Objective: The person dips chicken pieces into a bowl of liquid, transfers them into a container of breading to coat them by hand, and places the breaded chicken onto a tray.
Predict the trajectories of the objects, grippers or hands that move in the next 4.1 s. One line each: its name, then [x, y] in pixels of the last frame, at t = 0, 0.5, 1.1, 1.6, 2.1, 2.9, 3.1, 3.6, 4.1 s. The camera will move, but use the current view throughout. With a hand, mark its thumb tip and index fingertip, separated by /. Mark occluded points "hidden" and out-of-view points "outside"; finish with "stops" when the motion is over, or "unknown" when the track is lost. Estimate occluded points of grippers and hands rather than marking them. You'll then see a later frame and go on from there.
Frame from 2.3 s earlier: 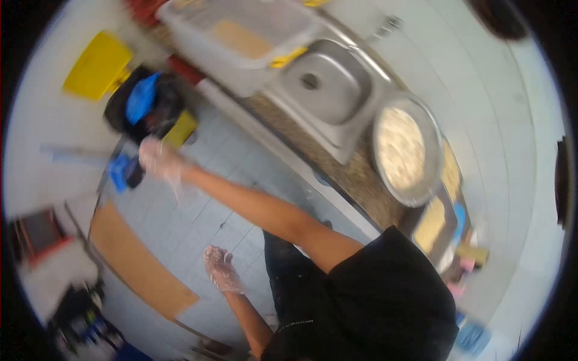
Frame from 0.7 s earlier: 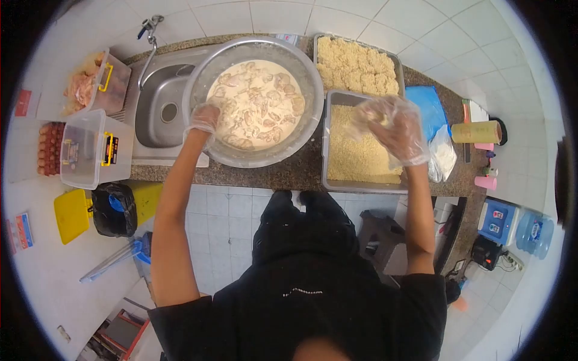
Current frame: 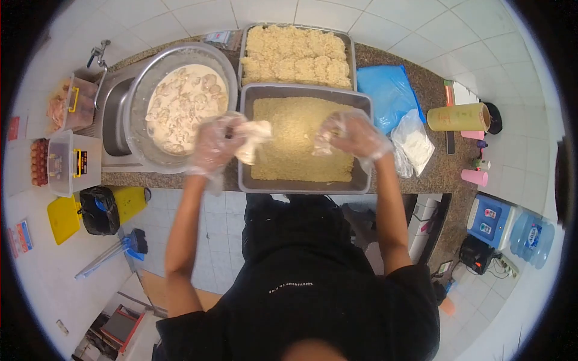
chicken piece: [324, 142] [314, 133] [321, 130] [326, 128] [321, 130] [325, 127] stops
chicken piece: [253, 139] [286, 126] [282, 126] [277, 127] [292, 128] [286, 126] stops
left hand: [246, 133]/[241, 124] [275, 149]/[263, 144] [299, 140]/[297, 121] [269, 140]/[280, 121] [292, 153]/[293, 132] [301, 137]/[297, 121] [299, 142]/[295, 123] [285, 142]/[282, 118] [287, 171]/[276, 164]
right hand: [331, 141]/[325, 126] [339, 150]/[340, 140] [305, 134]/[307, 117] [329, 140]/[320, 120] [331, 147]/[333, 131] [305, 127]/[311, 117] [303, 136]/[306, 116] [325, 137]/[324, 117] [333, 162]/[345, 149]

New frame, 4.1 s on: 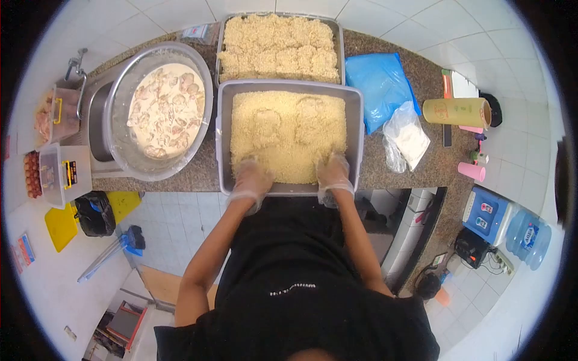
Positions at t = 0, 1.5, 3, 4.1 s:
chicken piece: [311, 120] [310, 119] [256, 31] hidden
chicken piece: [266, 126] [267, 124] [232, 33] hidden
left hand: [270, 172]/[259, 165] [268, 133]/[263, 118] [228, 26]/[233, 18] [248, 35]/[245, 21]
right hand: [320, 159]/[332, 145] [309, 125]/[313, 112] [261, 25]/[264, 22] [249, 37]/[247, 21]

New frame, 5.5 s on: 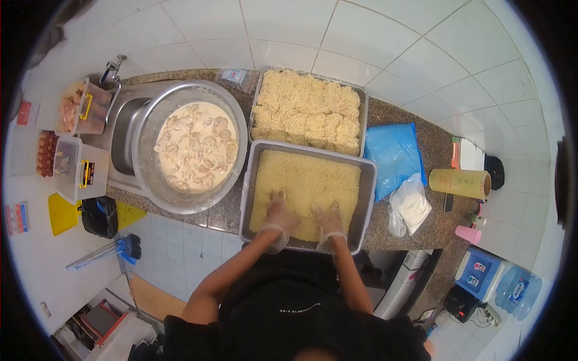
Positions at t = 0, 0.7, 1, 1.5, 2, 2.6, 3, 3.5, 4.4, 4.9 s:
chicken piece: hidden hidden hidden hidden hidden [163, 154] [152, 154] [163, 150] [156, 143] [255, 180]
chicken piece: hidden hidden hidden hidden hidden hidden hidden hidden [193, 122] [270, 175]
left hand: [298, 210]/[281, 194] [315, 177]/[316, 167] [167, 159]/[169, 151] [168, 143]/[167, 139] [165, 154]/[162, 145] [153, 165]/[150, 159] [143, 166]/[140, 155] [154, 161]/[150, 151] [145, 157]/[141, 146] [237, 190]/[240, 175]
right hand: [316, 212]/[330, 199] [321, 204]/[324, 200] [211, 151]/[213, 145] [213, 141]/[216, 135] [192, 140]/[197, 132] [172, 133]/[172, 127] [172, 133]/[180, 129] [199, 136]/[199, 126] [185, 136]/[186, 124] [273, 182]/[275, 167]

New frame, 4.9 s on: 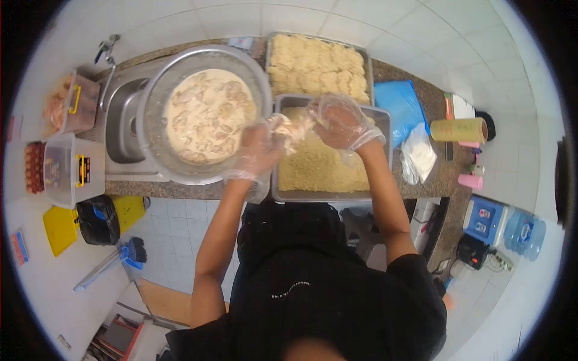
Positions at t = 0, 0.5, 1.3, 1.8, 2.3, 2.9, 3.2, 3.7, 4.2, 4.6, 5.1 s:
chicken piece: [287, 132] [310, 142] [312, 138] [315, 135] [311, 129] [313, 133] [314, 135] [315, 139] [324, 137] [332, 70] [314, 51]
chicken piece: [307, 121] [340, 139] [341, 140] [341, 141] [337, 134] [341, 138] [343, 140] [346, 143] [354, 141] [353, 70] [329, 49]
left hand: [281, 135]/[280, 122] [296, 169]/[283, 162] [326, 146]/[319, 130] [321, 148]/[313, 126] [321, 165]/[311, 169] [321, 136]/[317, 120] [312, 151]/[302, 133] [318, 148]/[309, 129] [322, 147]/[325, 133] [327, 72]/[322, 66] [315, 46]/[308, 39]
right hand: [317, 123]/[316, 110] [352, 162]/[359, 160] [332, 137]/[337, 121] [346, 150]/[344, 133] [344, 164]/[348, 159] [329, 141]/[334, 131] [359, 140]/[363, 141] [352, 151]/[357, 136] [362, 153]/[364, 137] [362, 73]/[359, 65] [332, 50]/[335, 42]

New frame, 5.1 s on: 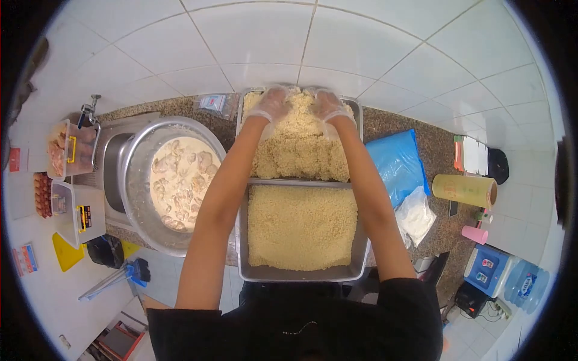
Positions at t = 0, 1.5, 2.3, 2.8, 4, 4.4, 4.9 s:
chicken piece: hidden hidden [143, 168] [286, 214] hidden [289, 210] [288, 211]
chicken piece: hidden hidden [190, 146] [310, 216] hidden [326, 208] [322, 206]
left hand: [290, 105]/[285, 93] [160, 163]/[161, 162] [134, 190]/[128, 183] [283, 229]/[280, 219] [300, 230]/[294, 207] [295, 236]/[285, 211] [297, 258]/[286, 247]
right hand: [310, 110]/[316, 96] [166, 172]/[166, 160] [164, 170]/[166, 159] [308, 223]/[313, 210] [317, 220]/[318, 203] [329, 240]/[327, 216] [319, 249]/[321, 242]

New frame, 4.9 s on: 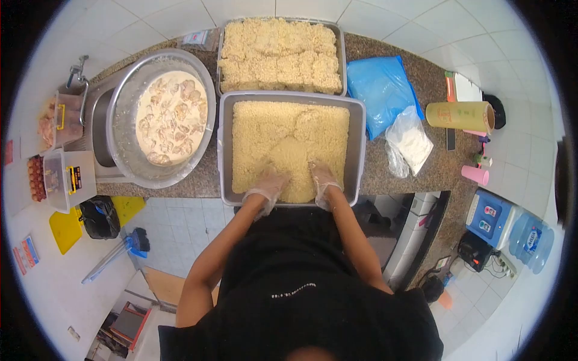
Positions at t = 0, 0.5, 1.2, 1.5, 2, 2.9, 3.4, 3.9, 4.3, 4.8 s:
chicken piece: [274, 128] [272, 134] [270, 141] [272, 145] [277, 128] [304, 91] [303, 40] hidden hidden hidden
chicken piece: [310, 125] [310, 131] [311, 142] [312, 142] [329, 139] [344, 79] [321, 41] hidden hidden hidden
left hand: [286, 178]/[274, 170] [288, 145]/[284, 128] [266, 159]/[268, 137] [266, 157]/[260, 145] [281, 145]/[276, 130] [297, 85]/[299, 75] [305, 30]/[304, 18] [310, 42]/[305, 25] [266, 46]/[267, 37] [154, 151]/[151, 149]
right hand: [310, 171]/[312, 166] [296, 134]/[299, 122] [313, 151]/[313, 140] [328, 161]/[326, 146] [335, 151]/[332, 135] [355, 88]/[353, 65] [327, 33]/[327, 27] [313, 43]/[315, 24] [281, 39]/[282, 30] [180, 102]/[181, 100]

